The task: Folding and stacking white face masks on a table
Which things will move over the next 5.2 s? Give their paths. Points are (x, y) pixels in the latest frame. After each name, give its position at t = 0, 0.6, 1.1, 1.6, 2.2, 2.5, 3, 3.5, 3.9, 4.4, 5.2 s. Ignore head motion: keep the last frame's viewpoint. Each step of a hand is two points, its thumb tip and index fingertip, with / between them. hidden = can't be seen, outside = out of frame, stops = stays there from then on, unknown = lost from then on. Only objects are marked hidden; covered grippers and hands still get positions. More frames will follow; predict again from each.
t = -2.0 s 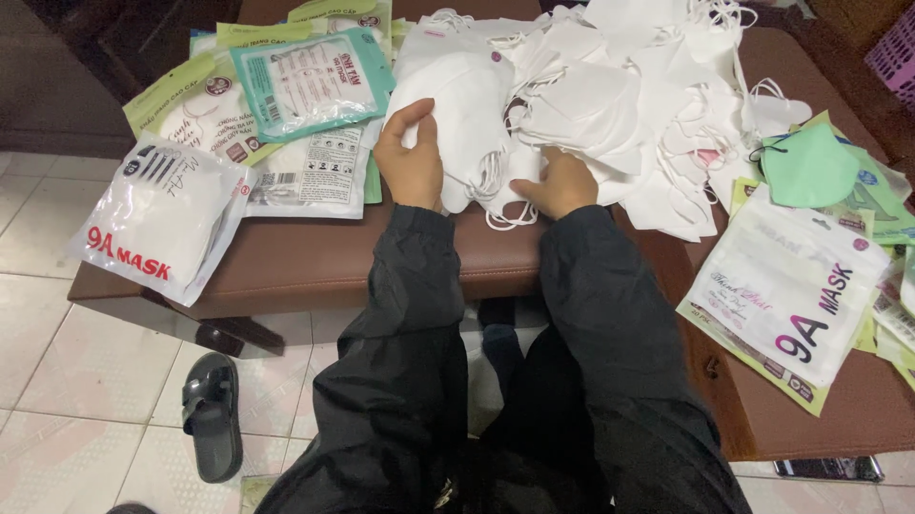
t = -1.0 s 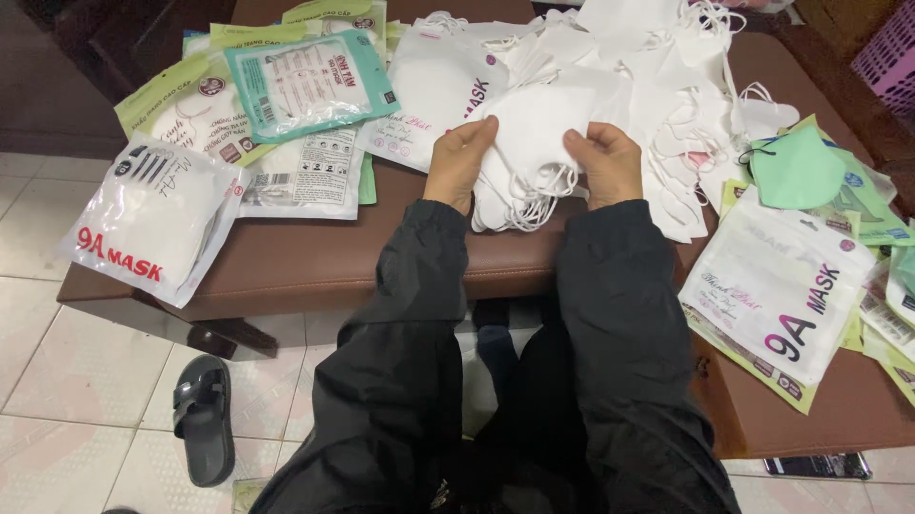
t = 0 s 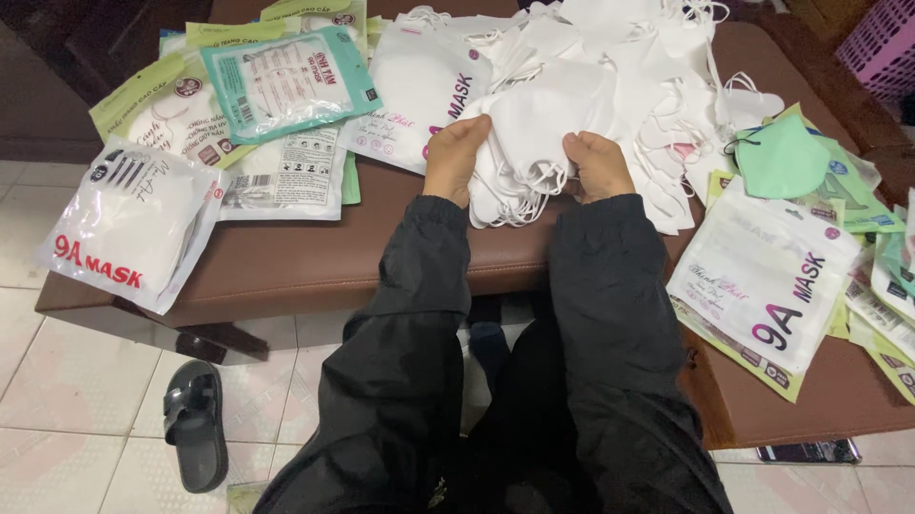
stack of white face masks: (532, 134) (522, 132) (470, 111) (452, 118) (492, 131) (452, 122) (417, 99) (482, 136) (440, 119) (436, 105) (439, 108)
white folded face mask: hidden hidden (515, 168) (515, 168) (495, 123) hidden hidden hidden hidden hidden hidden
white folded face mask: hidden hidden hidden hidden hidden (501, 174) (538, 87) (485, 130) hidden hidden hidden
small bunch of white face masks: hidden hidden hidden hidden hidden hidden hidden hidden (514, 157) (604, 81) (642, 94)
left hand: (490, 115)/(490, 120) (479, 121)/(482, 124) (436, 122)/(442, 100) (435, 125)/(434, 102) (467, 112)/(466, 111) (420, 121)/(391, 75) (401, 97)/(405, 95) (459, 119)/(453, 114) (414, 116)/(377, 83) (415, 115)/(421, 95) (423, 118)/(431, 99)
right hand: (565, 138)/(562, 144) (570, 131)/(561, 144) (589, 133)/(595, 126) (529, 167)/(545, 150) (525, 130)/(533, 139) (493, 172)/(525, 145) (569, 113)/(580, 119) (520, 142)/(522, 139) (497, 170)/(548, 136) (630, 109)/(673, 106) (499, 173)/(506, 163)

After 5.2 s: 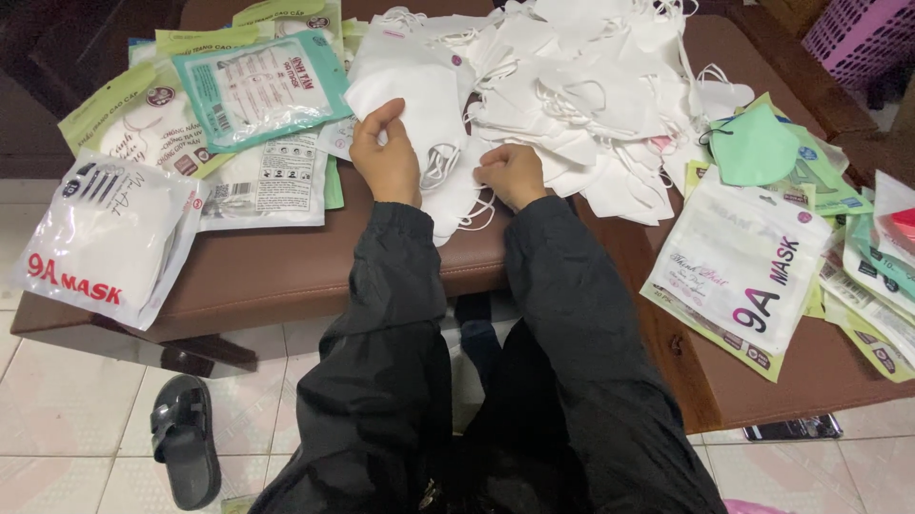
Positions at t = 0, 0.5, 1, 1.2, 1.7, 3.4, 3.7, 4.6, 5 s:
stack of white face masks: (412, 111) (416, 113) (429, 113) (463, 141) (431, 128) (437, 124) (442, 141) (474, 139) (438, 136)
white folded face mask: (460, 186) (459, 197) (527, 117) (472, 136) (434, 125) hidden hidden hidden hidden
white folded face mask: hidden hidden hidden hidden hidden hidden (550, 141) (476, 137) hidden
left hand: (396, 122)/(403, 102) (400, 123)/(404, 104) (420, 99)/(423, 104) (450, 122)/(449, 118) (410, 130)/(362, 77) (424, 128)/(428, 117) (429, 107)/(431, 145) (441, 135)/(456, 120) (413, 128)/(413, 109)
right hand: (476, 174)/(483, 163) (463, 175)/(476, 152) (552, 112)/(559, 122) (497, 130)/(502, 144) (464, 171)/(482, 164) unknown

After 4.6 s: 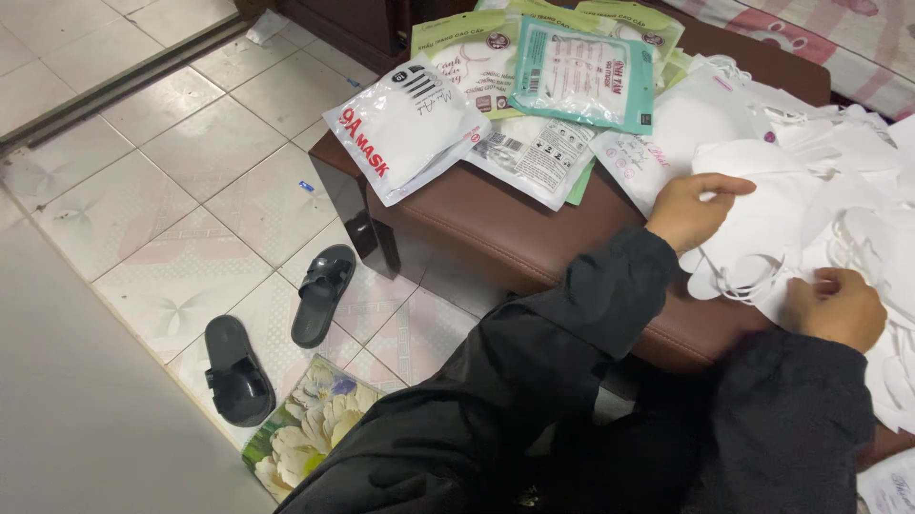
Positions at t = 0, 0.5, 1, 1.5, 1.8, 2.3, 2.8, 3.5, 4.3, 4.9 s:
stack of white face masks: (758, 214) (717, 191) (736, 178) (751, 202) (741, 198) (743, 199) (744, 199) (755, 205) (764, 262) (777, 225)
white folded face mask: hidden hidden hidden hidden hidden hidden (788, 283) (821, 297) (781, 255) hidden
left hand: (724, 192)/(751, 187) (699, 171)/(712, 154) (702, 170)/(716, 153) (719, 183)/(730, 166) (714, 181)/(720, 162) (713, 181)/(720, 163) (713, 184)/(722, 165) (724, 192)/(739, 173) (779, 239)/(771, 237) (774, 212)/(782, 200)
right hand: (797, 281)/(817, 272) (849, 280)/(912, 273) (748, 276)/(826, 257) (775, 296)/(809, 263) (793, 303)/(820, 263) (781, 319)/(806, 278) (743, 294)/(803, 275) (853, 333)/(856, 306) (829, 268)/(841, 264) outside

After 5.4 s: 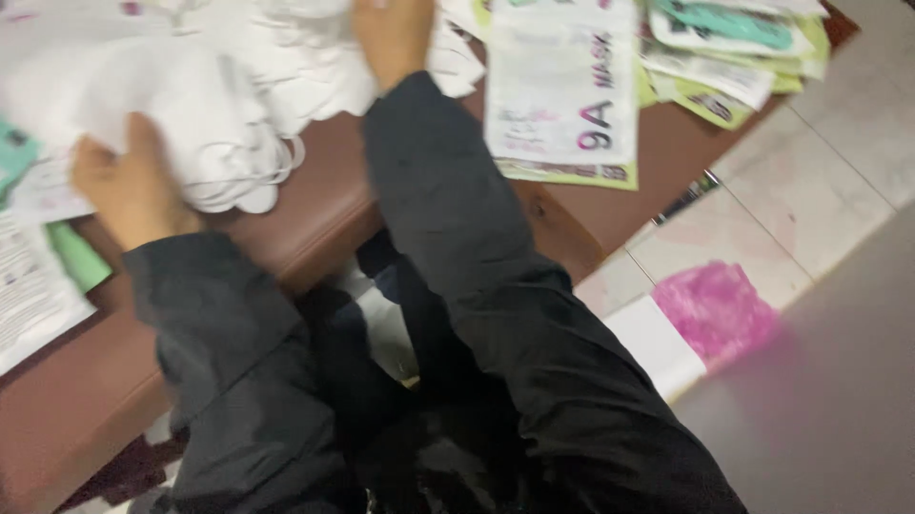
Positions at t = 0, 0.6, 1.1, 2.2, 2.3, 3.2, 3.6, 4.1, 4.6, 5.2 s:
stack of white face masks: (172, 114) (205, 95) (201, 100) (129, 86) (135, 81) (240, 111) (233, 100) (233, 116) (237, 118) (237, 99)
white folded face mask: (298, 12) (208, 41) (189, 61) hidden hidden hidden hidden hidden hidden hidden
white folded face mask: hidden hidden hidden (330, 1) outside (225, 69) (221, 81) (248, 37) (253, 31) (233, 81)
left hand: (140, 114)/(129, 98) (120, 96)/(178, 107) (127, 100)/(142, 81) (82, 96)/(89, 98) (95, 93)/(93, 103) (193, 97)/(195, 77) (179, 90)/(199, 89) (171, 86)/(196, 83) (183, 91)/(205, 96) (216, 87)/(188, 84)

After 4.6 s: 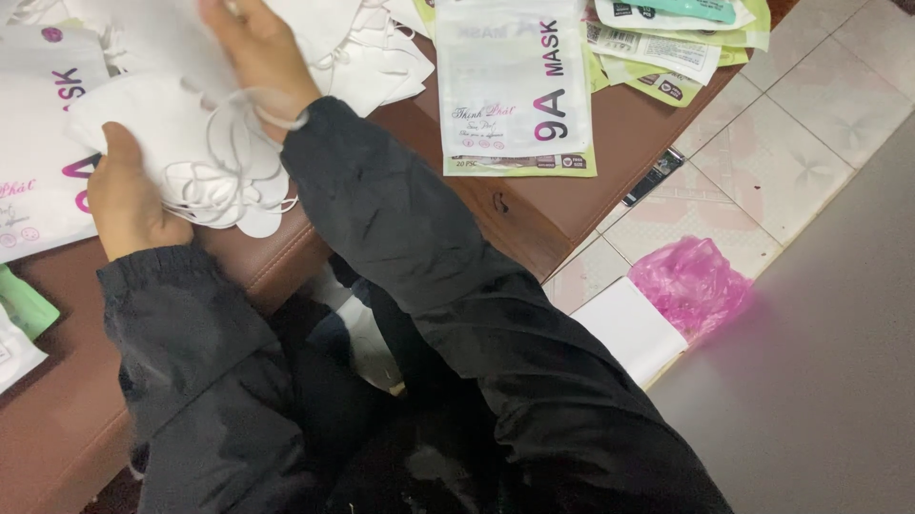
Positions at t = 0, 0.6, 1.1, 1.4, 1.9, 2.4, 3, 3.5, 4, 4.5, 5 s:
stack of white face masks: (174, 143) (171, 123) (143, 124) (151, 124) (164, 123) (147, 127) (115, 127) (123, 140) (116, 128) (126, 122) (104, 132)
white folded face mask: (179, 50) (165, 104) hidden hidden hidden hidden hidden hidden hidden hidden hidden
white folded face mask: hidden hidden hidden hidden hidden (241, 81) (241, 77) (191, 78) (113, 117) hidden hidden
white folded face mask: hidden hidden hidden hidden hidden hidden hidden hidden (255, 99) (255, 99) (219, 49)
left hand: (107, 121)/(137, 123) (145, 113)/(116, 112) (95, 125)/outside (120, 137)/(114, 108) (135, 133)/(123, 109) (117, 139)/(103, 110) (84, 143)/(63, 116) (39, 97)/(85, 123) (78, 138)/outside (99, 143)/(89, 113) (73, 151)/(67, 120)
right hand: (208, 6)/outside (208, 34)/(213, 43) (271, 70)/(291, 6) (271, 73)/(281, 20) (246, 76)/(253, 72) (223, 110)/(239, 78) (249, 29)/(248, 21) (222, 14)/(229, 23) (252, 102)/(267, 47) (264, 101)/(284, 45) (256, 13)/outside

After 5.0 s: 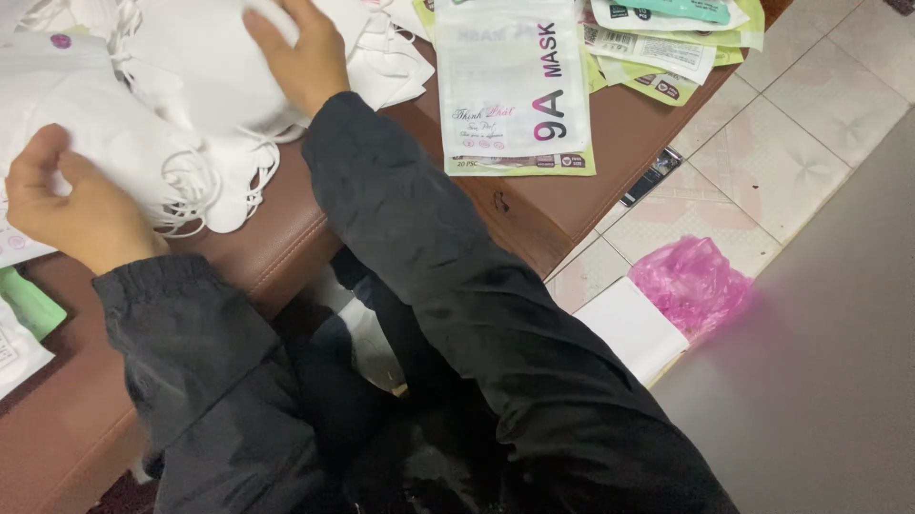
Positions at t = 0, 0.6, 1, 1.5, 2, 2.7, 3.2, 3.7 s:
stack of white face masks: (100, 143) (117, 144) (96, 138) (95, 134) (107, 145) (81, 142) (60, 139) (146, 144)
white folded face mask: (214, 60) (124, 137) (100, 134) hidden hidden hidden hidden hidden
white folded face mask: hidden hidden hidden (199, 92) (143, 81) (81, 135) hidden hidden
white folded face mask: hidden hidden hidden hidden hidden (208, 174) (215, 59) (143, 129)
left hand: (69, 163)/(63, 132) (81, 134)/(74, 120) (57, 158)/(15, 145) (61, 162)/(48, 135) (36, 121)/(80, 131) outside/(14, 192) (4, 149)/(28, 211) (84, 121)/(99, 115)
right hand: (251, 24)/outside (176, 63)/(182, 64) (215, 145)/(226, 110) (205, 88)/(223, 93) (198, 26)/(213, 1) (195, 170)/(205, 127) (212, 31)/outside (132, 98)/(153, 32)

